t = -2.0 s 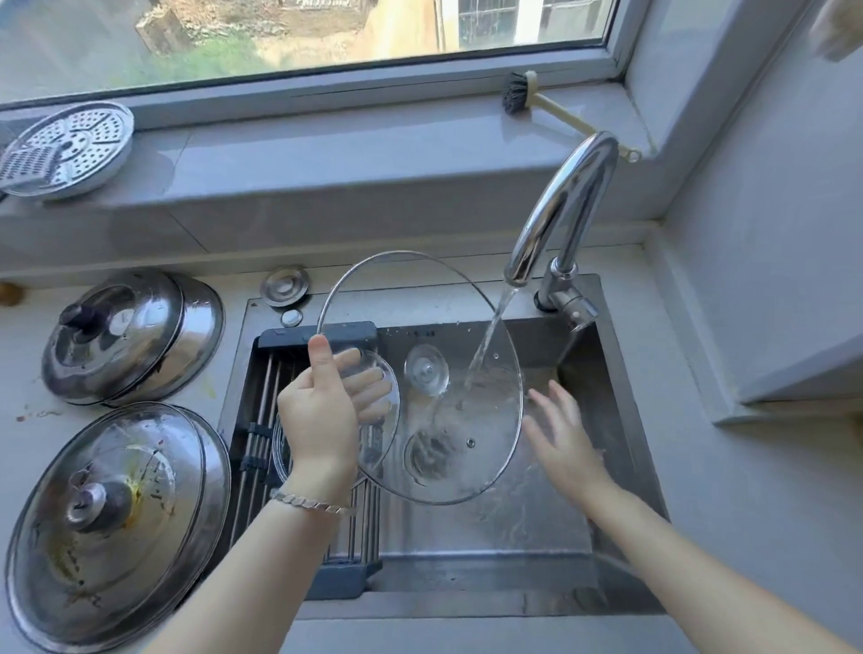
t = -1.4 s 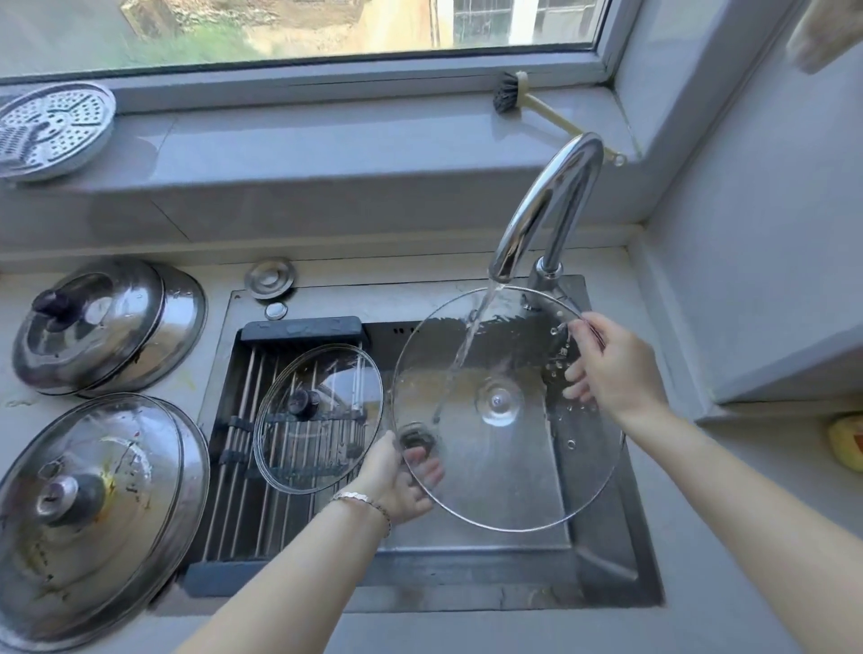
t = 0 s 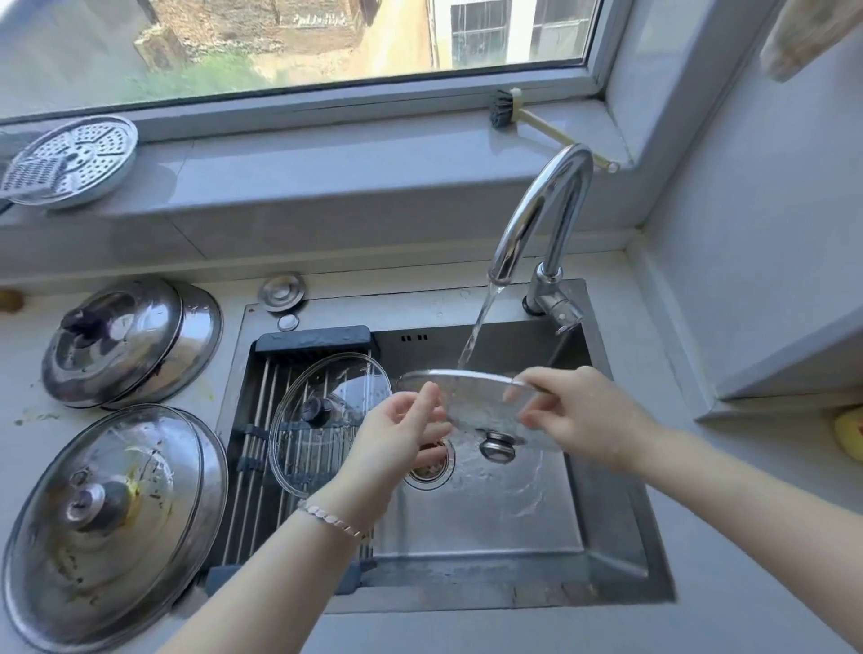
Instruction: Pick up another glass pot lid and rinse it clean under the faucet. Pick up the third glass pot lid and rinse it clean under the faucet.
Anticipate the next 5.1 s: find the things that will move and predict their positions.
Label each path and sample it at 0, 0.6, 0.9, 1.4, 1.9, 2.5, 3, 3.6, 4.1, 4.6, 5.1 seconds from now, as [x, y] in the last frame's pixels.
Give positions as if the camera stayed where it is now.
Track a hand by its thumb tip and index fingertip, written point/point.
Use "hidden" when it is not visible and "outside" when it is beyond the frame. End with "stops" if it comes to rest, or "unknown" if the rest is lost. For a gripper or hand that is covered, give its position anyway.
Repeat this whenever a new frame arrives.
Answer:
glass pot lid with round steel knob: [479, 409] [446, 432] [422, 386] [477, 390] [428, 413] [430, 434] [473, 464] [432, 488] [331, 449] [316, 459] [318, 457]
left hand: [430, 388]/[440, 408] [346, 364]/[371, 381] [314, 309]/[353, 335] [364, 395]/[379, 427] [344, 355]/[366, 386] [375, 352]/[391, 394] [379, 403]/[416, 424] [306, 469]/[324, 472] [206, 498]/[220, 485] [201, 505]/[213, 493] [82, 510]/[94, 500]
right hand: [525, 409]/[505, 400] [534, 418]/[513, 441] [525, 399]/[478, 410] [565, 301]/[536, 340] [550, 347]/[537, 345] [441, 411]/[456, 388] [493, 429]/[503, 433] [433, 439]/[457, 440] [283, 440]/[303, 411] [280, 457]/[303, 439] [189, 465]/[197, 478]

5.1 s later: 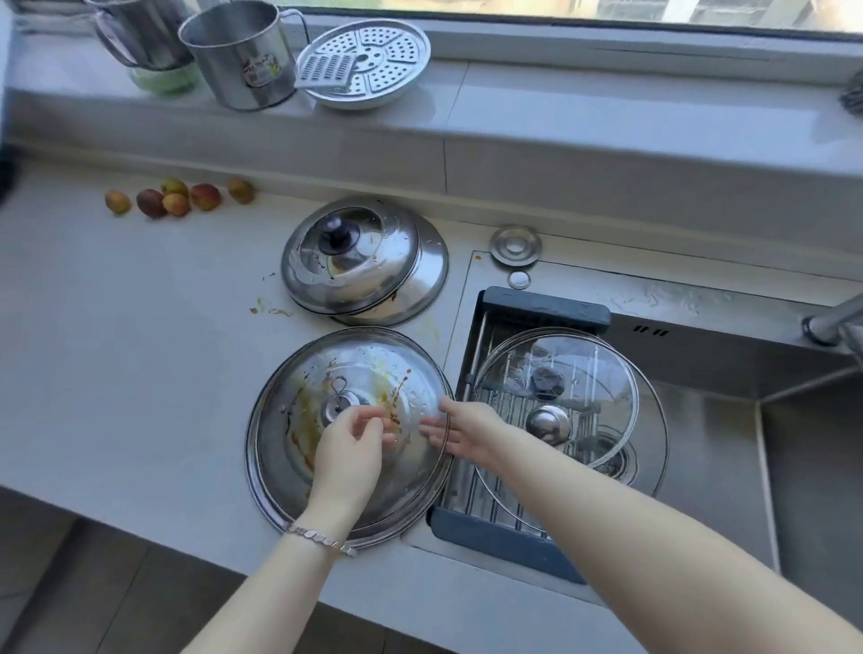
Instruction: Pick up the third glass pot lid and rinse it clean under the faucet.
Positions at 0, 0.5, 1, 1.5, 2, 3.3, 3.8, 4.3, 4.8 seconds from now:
large glass pot lid with wire loop handle: [351, 432] [424, 378] [781, 469] [795, 444] [806, 413] outside outside outside [859, 457]
left hand: [372, 419]/[391, 414] [328, 382]/[321, 354] [632, 371]/[658, 420] [728, 352]/[757, 396] [748, 321]/[771, 364] [805, 345]/[822, 402] [808, 341]/[833, 398] [805, 344]/[838, 401] [785, 353]/[806, 406]
right hand: [436, 400]/[429, 413] [538, 355]/[534, 358] outside outside outside/[858, 363] [839, 365]/[801, 311] [834, 338]/[814, 293] [821, 358]/[788, 298] [838, 370]/[822, 351]

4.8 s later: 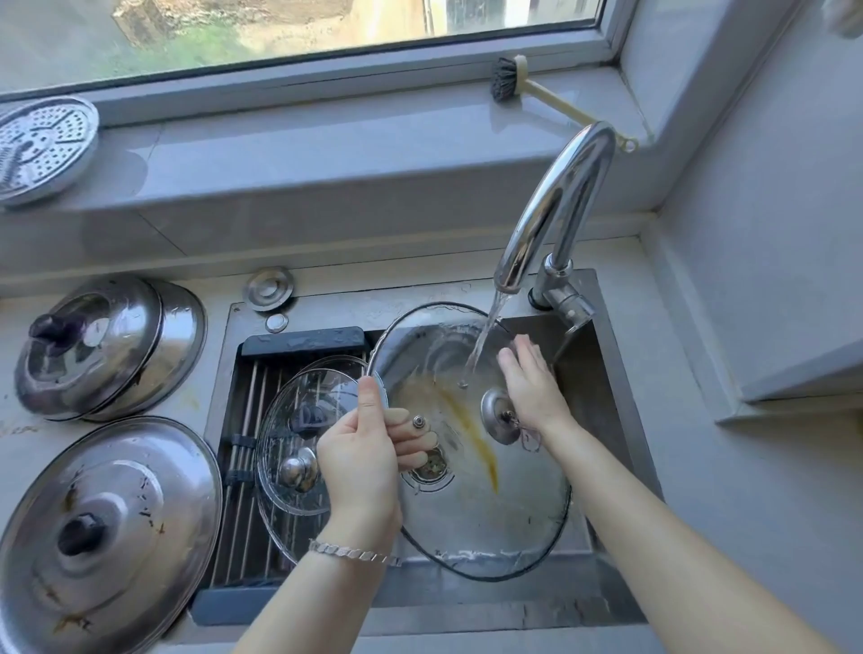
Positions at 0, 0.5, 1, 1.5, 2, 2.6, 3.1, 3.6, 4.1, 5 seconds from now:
large glass pot lid with wire loop handle: [469, 441] [437, 414] [425, 399] [433, 404] [454, 422] [459, 422] [439, 425] [421, 425] [414, 423] [540, 464]
left hand: [369, 371]/[407, 412] [317, 373]/[363, 401] [303, 369]/[353, 395] [306, 374]/[356, 400] [331, 381]/[379, 408] [331, 370]/[368, 387] [318, 369]/[365, 406] [305, 371]/[349, 407] [290, 376]/[338, 407] [457, 404]/[469, 459]
right hand: [501, 348]/[507, 327] [496, 384]/[484, 348] [492, 379]/[518, 340] [475, 425]/[495, 366] [400, 461]/[397, 387] [352, 429]/[337, 371] [474, 388]/[486, 351] [446, 381]/[478, 395] [451, 369]/[451, 379] [585, 432]/[547, 423]

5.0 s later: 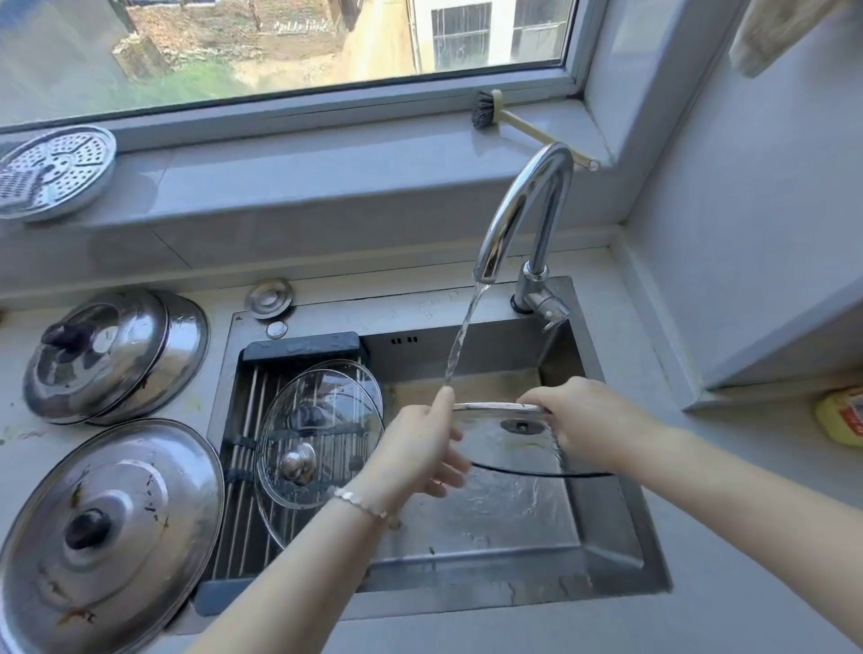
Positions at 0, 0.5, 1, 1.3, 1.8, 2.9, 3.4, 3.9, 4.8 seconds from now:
large glass pot lid with wire loop handle: [519, 438] [476, 440] [462, 401] [465, 409] [476, 409] [439, 398] [431, 393] [447, 378] [419, 349]
left hand: [445, 385]/[456, 436] [470, 409]/[481, 371] [358, 374]/[388, 371] [352, 382]/[387, 379] [355, 375]/[396, 375] [339, 373]/[371, 372] [340, 358]/[368, 361] [366, 337]/[391, 343] [326, 348]/[352, 345]
right hand: [558, 409]/[526, 405] [470, 388]/[452, 381] [367, 408]/[380, 346] [395, 418]/[409, 350] [382, 377]/[390, 326] [467, 386]/[485, 344] [481, 380]/[492, 338] [439, 369]/[469, 322] [469, 409]/[486, 350]

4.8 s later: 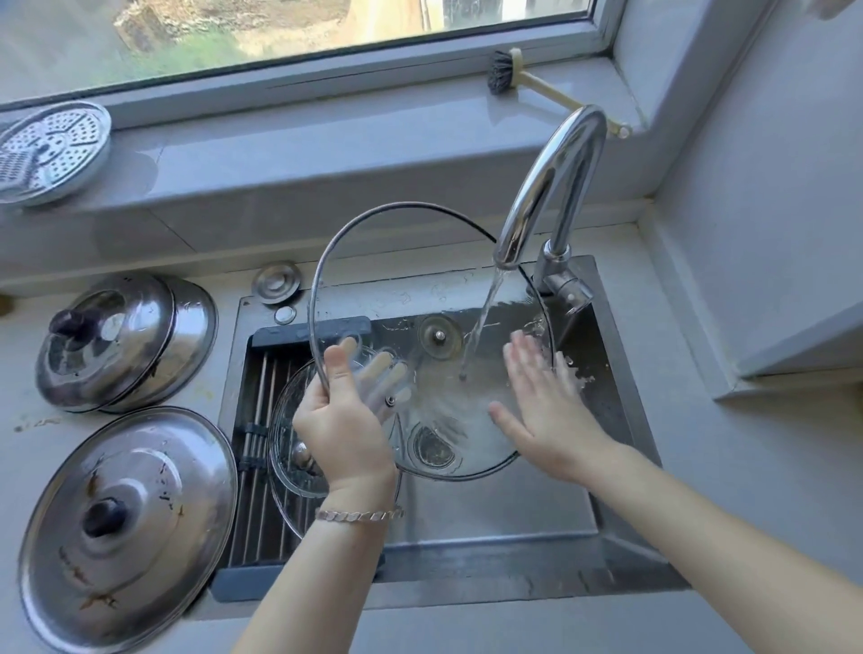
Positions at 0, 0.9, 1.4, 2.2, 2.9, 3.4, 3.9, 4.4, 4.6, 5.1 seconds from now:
large glass pot lid with wire loop handle: [433, 341] [502, 374] [466, 437] [489, 378] [488, 383] [510, 400] [485, 397] [513, 414] [468, 416] [422, 394]
left hand: [333, 342]/[361, 337] [364, 345]/[406, 351] [363, 367]/[393, 388] [383, 380]/[397, 394] [464, 363]/[465, 374] [464, 399]/[452, 409] [459, 416]/[432, 435] [381, 389]/[389, 415] [342, 356]/[367, 369] [327, 341]/[345, 367]
right hand: [487, 404]/[505, 339] [412, 397]/[414, 318] [560, 384]/[562, 406] [608, 332]/[586, 343] [509, 409]/[490, 386] [566, 343]/[564, 329] [479, 350]/[472, 339] [599, 380]/[592, 363] [550, 399]/[552, 397] [562, 334]/[563, 325]

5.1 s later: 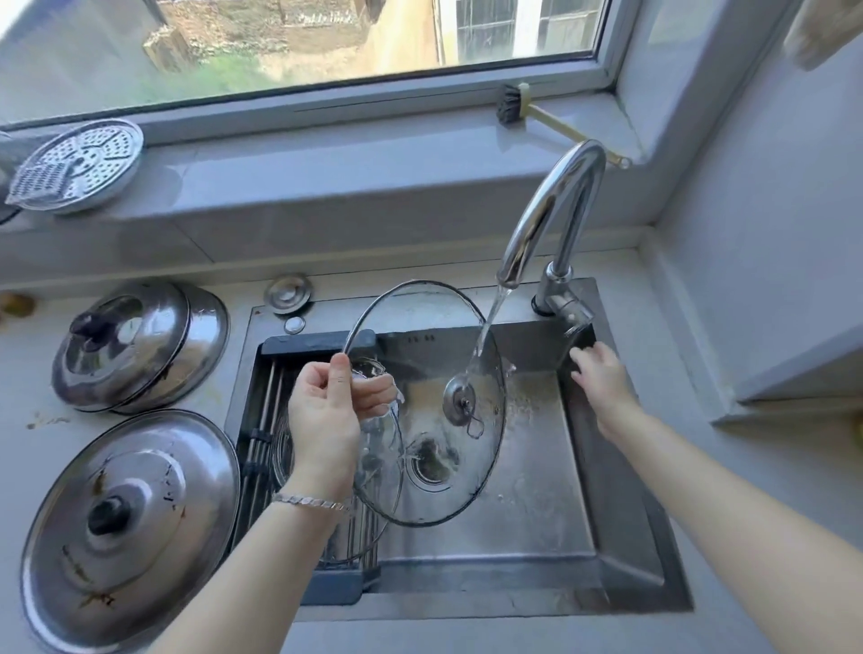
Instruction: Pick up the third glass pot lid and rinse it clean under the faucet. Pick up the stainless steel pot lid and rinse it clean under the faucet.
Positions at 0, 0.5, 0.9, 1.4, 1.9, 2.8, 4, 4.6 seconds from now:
large glass pot lid with wire loop handle: [425, 403] [438, 422] [410, 434] [386, 447] [355, 461] [314, 443] hidden [330, 430]
large stainless steel pot lid with black knob: [129, 530] [129, 530] [129, 530] [129, 530] [129, 530] [129, 530] [376, 480] [490, 439]
left hand: [337, 349]/[353, 374] [364, 356]/[374, 374] [364, 365]/[365, 395] [235, 406]/[276, 427] [252, 489]/[267, 485] [256, 481]/[247, 505] [321, 422]/[314, 393] [360, 369]/[388, 394]
right hand: [562, 352]/[564, 344] [467, 384]/[485, 397] [446, 410]/[470, 457] [429, 432]/[449, 459] [334, 427]/[335, 437] [283, 426]/[296, 438] [477, 376]/[460, 405] [602, 378]/[586, 412]

